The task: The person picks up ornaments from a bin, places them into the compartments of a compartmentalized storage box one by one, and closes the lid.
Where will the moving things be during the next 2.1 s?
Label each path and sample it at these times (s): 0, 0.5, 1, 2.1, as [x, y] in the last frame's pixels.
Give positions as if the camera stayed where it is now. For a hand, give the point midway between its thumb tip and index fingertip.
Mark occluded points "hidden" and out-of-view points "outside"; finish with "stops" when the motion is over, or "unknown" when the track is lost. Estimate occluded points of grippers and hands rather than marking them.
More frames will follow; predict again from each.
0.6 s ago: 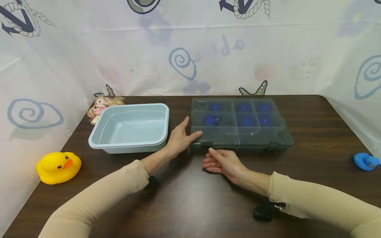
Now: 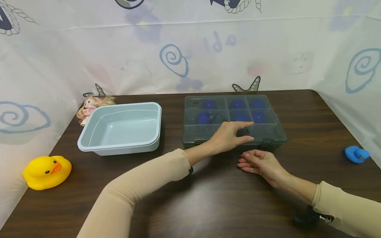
left hand: [247, 131] [253, 135] [253, 137] unknown
right hand: [237, 156] [257, 154] [262, 151] [262, 150]

